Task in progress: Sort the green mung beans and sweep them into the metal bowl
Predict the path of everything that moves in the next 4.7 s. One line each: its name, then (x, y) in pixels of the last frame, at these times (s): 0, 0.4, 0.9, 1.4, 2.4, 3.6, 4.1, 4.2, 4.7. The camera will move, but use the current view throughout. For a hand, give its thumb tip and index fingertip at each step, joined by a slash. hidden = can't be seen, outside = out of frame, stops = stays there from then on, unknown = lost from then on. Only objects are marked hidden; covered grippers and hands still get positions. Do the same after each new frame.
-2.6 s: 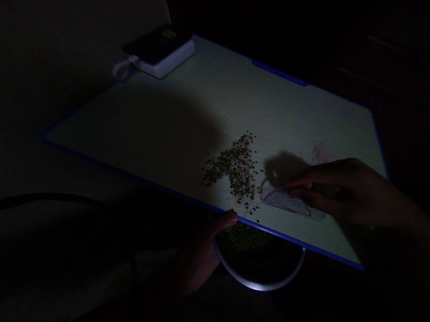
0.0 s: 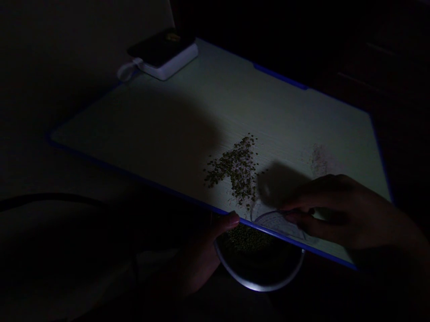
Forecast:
clear plastic protractor: (280, 224) (276, 217) (294, 201) (293, 185) (270, 164) (298, 206) (292, 198) (292, 205) (298, 207)
left hand: (235, 217)/(243, 199) (233, 216)/(240, 196) (230, 216)/(238, 198) (230, 215)/(231, 200) (230, 213)/(242, 203) (229, 214)/(234, 198) stops
right hand: (291, 221)/(278, 221) (286, 210)/(273, 206) (305, 194)/(296, 194) (305, 177)/(304, 184) (285, 163)/(272, 160) (302, 201)/(289, 202) (298, 192)/(286, 191) (297, 198)/(283, 197) (302, 201)/(289, 202)

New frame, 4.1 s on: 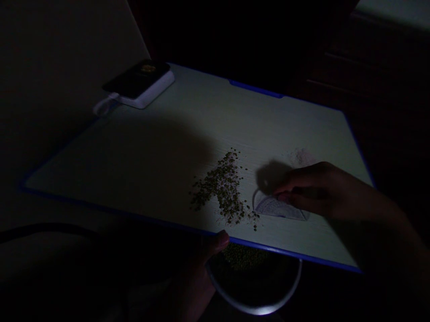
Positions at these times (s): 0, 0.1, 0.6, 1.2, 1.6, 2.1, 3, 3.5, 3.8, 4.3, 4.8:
clear plastic protractor: (280, 207) (281, 214) (287, 216) (284, 225) (285, 236) (281, 213) (282, 222) (285, 218) (285, 222) (279, 238) (289, 200)
left hand: (223, 232)/(225, 213) (223, 232)/(225, 212) (221, 234)/(227, 213) (222, 233)/(228, 213) (222, 234)/(232, 220) (225, 235)/(232, 218) (224, 234)/(230, 212) (223, 234)/(231, 214) (225, 234)/(230, 213) (225, 233)/(233, 220) (223, 234)/(230, 212)
right hand: (285, 201)/(273, 201) (284, 207)/(271, 207) (290, 209)/(277, 212) (286, 219)/(273, 223) (286, 229)/(277, 230) (286, 207)/(276, 207) (287, 219)/(276, 217) (291, 217)/(278, 216) (289, 218)/(277, 218) (281, 232)/(271, 235) (292, 192)/(284, 191)

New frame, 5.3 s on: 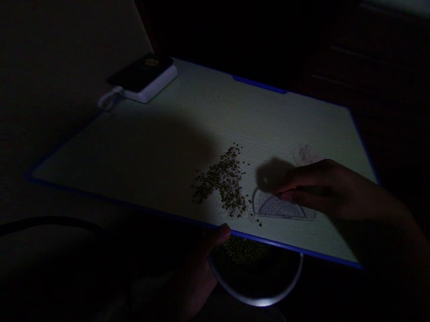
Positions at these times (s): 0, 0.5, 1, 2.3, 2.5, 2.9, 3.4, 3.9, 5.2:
clear plastic protractor: (282, 207) (285, 214) (287, 218) (278, 229) (275, 223) (283, 200) (277, 213) (282, 220) (274, 225)
right hand: (285, 200)/(273, 200) (287, 207)/(275, 208) (290, 211)/(279, 213) (279, 221)/(271, 225) (277, 215)/(270, 219) (288, 189)/(282, 192) (281, 204)/(270, 205) (285, 211)/(275, 214) (277, 216)/(272, 221)

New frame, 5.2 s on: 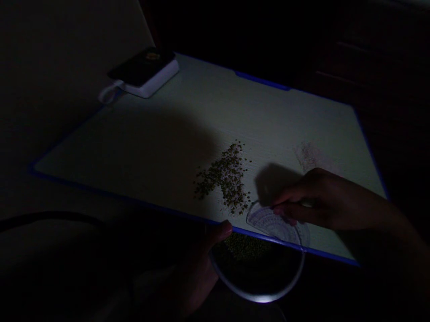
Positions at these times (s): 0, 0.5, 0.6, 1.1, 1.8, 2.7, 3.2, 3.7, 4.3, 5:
clear plastic protractor: (276, 224) (288, 188) (281, 192) (285, 186) (282, 212) (281, 210) (276, 229) (285, 184) (275, 205) (288, 223)
left hand: (229, 224)/(235, 205) (227, 228)/(236, 214) (229, 228)/(238, 214) (228, 226)/(232, 204) (227, 226)/(234, 207) (229, 225)/(235, 205) (229, 227)/(236, 209) (229, 226)/(231, 204) (231, 226)/(232, 203) (229, 226)/(236, 207)
right hand: (279, 215)/(274, 220) (299, 176)/(294, 181) (292, 176)/(286, 181) (291, 175)/(284, 177) (286, 202)/(277, 204) (287, 204)/(278, 207) (277, 221)/(269, 222) (291, 171)/(285, 176) (276, 196)/(265, 196) (291, 215)/(282, 218)

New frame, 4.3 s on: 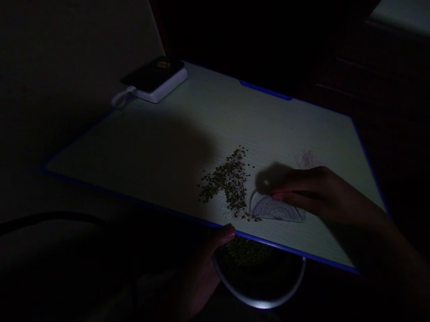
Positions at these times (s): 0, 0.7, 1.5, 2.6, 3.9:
clear plastic protractor: (277, 209) (290, 227) (283, 215) (284, 232) (275, 214)
left hand: (233, 228)/(234, 207) (231, 229)/(238, 210) (232, 229)/(237, 210) (231, 229)/(242, 218) (231, 230)/(240, 217)
right hand: (278, 200)/(267, 200) (293, 219)/(283, 222) (288, 208)/(277, 209) (283, 222)/(275, 225) (279, 207)/(272, 206)

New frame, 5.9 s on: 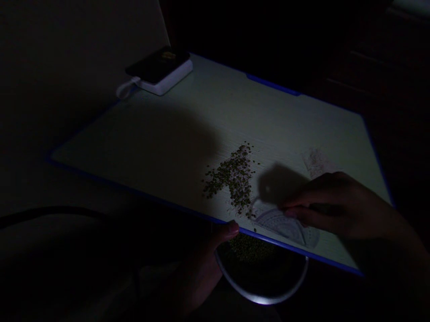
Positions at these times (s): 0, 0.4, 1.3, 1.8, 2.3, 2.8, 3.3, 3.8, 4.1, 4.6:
clear plastic protractor: (281, 224) (290, 213) (278, 214) (282, 216) (282, 223) (278, 234) (295, 200) (273, 212) (290, 194) (280, 197)
right hand: (290, 217)/(280, 216) (295, 207)/(285, 206) (285, 211)/(275, 207) (288, 212)/(277, 209) (286, 217)/(277, 216) (282, 226)/(273, 226) (303, 189)/(299, 196) (277, 193)/(277, 202) (296, 178)/(298, 189) (290, 184)/(287, 192)

